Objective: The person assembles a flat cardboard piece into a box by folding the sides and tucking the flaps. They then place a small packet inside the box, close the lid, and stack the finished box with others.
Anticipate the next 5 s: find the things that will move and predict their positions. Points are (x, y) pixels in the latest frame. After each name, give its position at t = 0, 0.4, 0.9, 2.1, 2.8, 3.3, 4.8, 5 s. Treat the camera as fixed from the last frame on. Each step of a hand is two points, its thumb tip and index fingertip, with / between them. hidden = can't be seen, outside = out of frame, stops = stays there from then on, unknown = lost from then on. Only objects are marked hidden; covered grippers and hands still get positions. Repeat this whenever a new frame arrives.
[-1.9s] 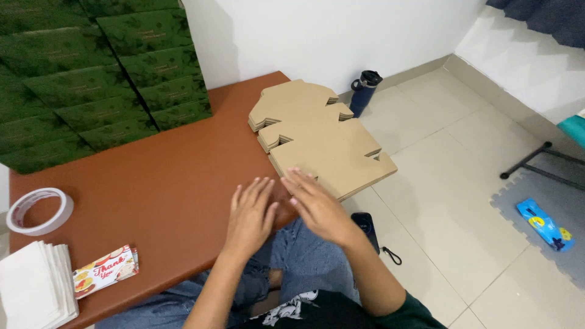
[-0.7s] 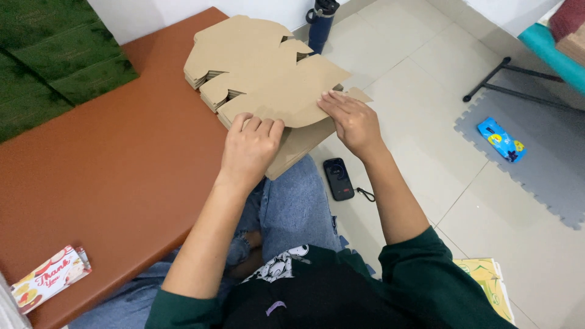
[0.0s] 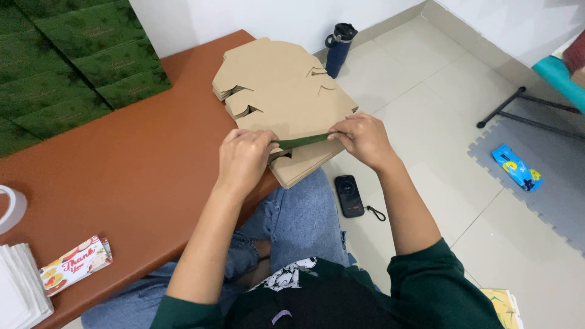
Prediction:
die-cut cardboard box blank, green printed on one side: (283, 99) (252, 122) (167, 185) (149, 175) (159, 167) (165, 180) (160, 168) (156, 171)
left hand: (272, 146)/(272, 143) (215, 190)/(220, 192) (156, 271)/(154, 271) (146, 233)/(128, 203) (178, 224)/(151, 202) (200, 243)/(171, 210) (131, 198)/(119, 179) (127, 194)/(119, 181)
right hand: (333, 135)/(332, 133) (302, 176)/(296, 172) (251, 207)/(226, 213) (200, 238)/(192, 202) (199, 241)/(177, 202) (235, 218)/(216, 176) (205, 147)/(193, 133) (176, 174)/(182, 144)

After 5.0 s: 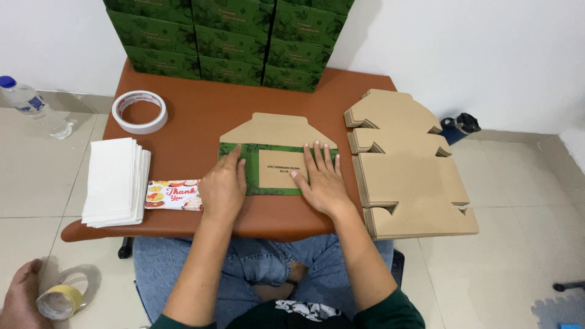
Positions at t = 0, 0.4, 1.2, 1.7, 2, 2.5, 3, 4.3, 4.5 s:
die-cut cardboard box blank, green printed on one side: (279, 160) (282, 157) (281, 160) (282, 161) (287, 125) (289, 162) (286, 152) (278, 155) (276, 154)
left hand: (241, 163)/(241, 149) (249, 159)/(233, 133) (252, 169)/(234, 121) (238, 163)/(235, 127) (230, 120)/(228, 109) (238, 169)/(239, 167) (234, 148)/(225, 157) (273, 137)/(262, 119) (266, 124)/(257, 108)
right hand: (290, 171)/(304, 147) (244, 173)/(250, 141) (314, 160)/(324, 137) (322, 160)/(324, 141) (341, 131)/(344, 117) (346, 164)/(339, 159) (329, 146)/(331, 140) (278, 146)/(279, 128) (282, 129)/(283, 113)

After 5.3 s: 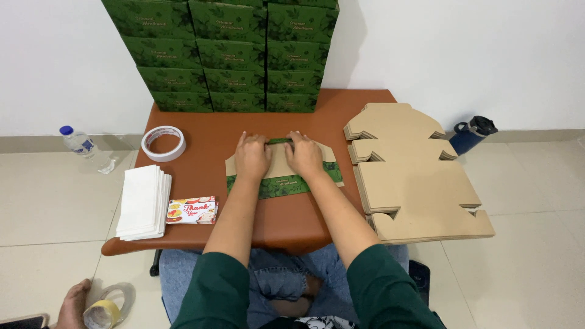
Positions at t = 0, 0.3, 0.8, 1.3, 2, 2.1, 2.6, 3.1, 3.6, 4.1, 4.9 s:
left hand: (266, 147)/(267, 144) (261, 147)/(256, 120) (264, 146)/(269, 126) (279, 159)/(281, 142) (276, 153)/(272, 136) (270, 149)/(268, 135) (273, 152)/(268, 135) (272, 152)/(267, 135) (252, 160)/(226, 146) (267, 164)/(258, 140) (277, 149)/(265, 133)
right hand: (286, 146)/(287, 137) (275, 156)/(275, 138) (264, 162)/(263, 141) (304, 152)/(317, 138) (304, 158)/(300, 137) (289, 170)/(290, 153) (282, 152)/(291, 137) (277, 140)/(284, 125) (277, 149)/(277, 134) (285, 145)/(276, 134) (295, 145)/(282, 128)

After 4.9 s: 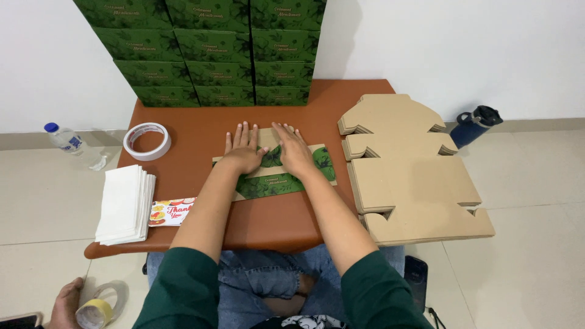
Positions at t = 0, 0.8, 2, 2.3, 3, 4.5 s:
die-cut cardboard box blank, green printed on one side: (272, 165) (278, 164) (237, 166) (239, 165) (233, 164) (237, 158)
left hand: (267, 145)/(255, 128) (256, 132)/(254, 130) (161, 180)/(155, 179) (148, 173)/(142, 173) (271, 183)/(282, 173) (287, 174)/(304, 169)
right hand: (285, 141)/(271, 123) (275, 212)/(282, 186) (269, 166)/(279, 143) (309, 145)/(307, 131) (309, 192)/(305, 176) (310, 195)/(311, 177)

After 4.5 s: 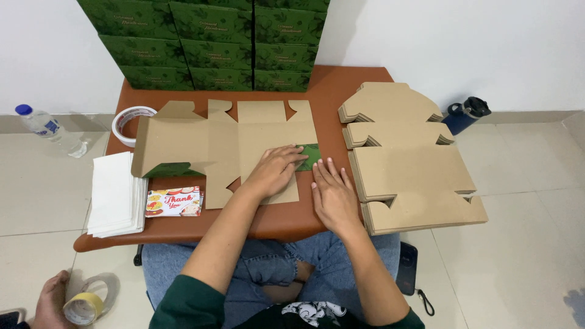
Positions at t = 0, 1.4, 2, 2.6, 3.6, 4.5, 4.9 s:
die-cut cardboard box blank, green printed on one side: (238, 146) (240, 146) (235, 140) (233, 140) (254, 131) stops
left hand: (291, 163)/(307, 158) (272, 215)/(274, 165) (251, 157)/(253, 138) (251, 156)/(252, 146) (253, 206)/(242, 173) (269, 180)/(258, 160) (212, 177)/(211, 150)
right hand: (312, 184)/(313, 167) (312, 190)/(295, 178) (297, 193)/(291, 169) (248, 188)/(243, 178) (298, 160)/(278, 151) (275, 174)/(266, 158) (326, 156)/(317, 139)

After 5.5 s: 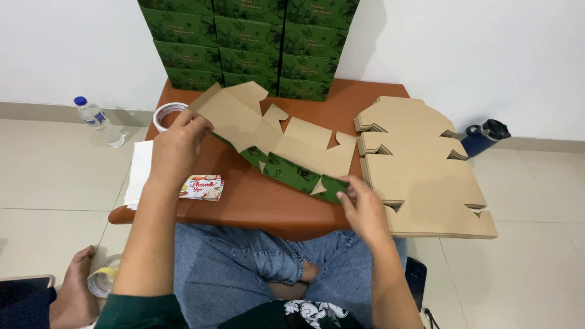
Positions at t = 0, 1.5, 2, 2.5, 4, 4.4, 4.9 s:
die-cut cardboard box blank, green printed on one side: (272, 146) (294, 159) (294, 155) (291, 154) (288, 154) (282, 152) (280, 151)
left hand: (206, 130)/(209, 131) (291, 221)/(259, 180) (313, 230)/(296, 183) (315, 231)/(297, 182) (305, 219)/(297, 186) (303, 220)/(293, 179) (305, 221)/(301, 185)
right hand: (339, 197)/(336, 182) (347, 232)/(350, 215) (338, 225)/(344, 207) (339, 218)/(350, 199) (324, 212)/(336, 197) (303, 218)/(312, 191) (303, 188)/(307, 172)

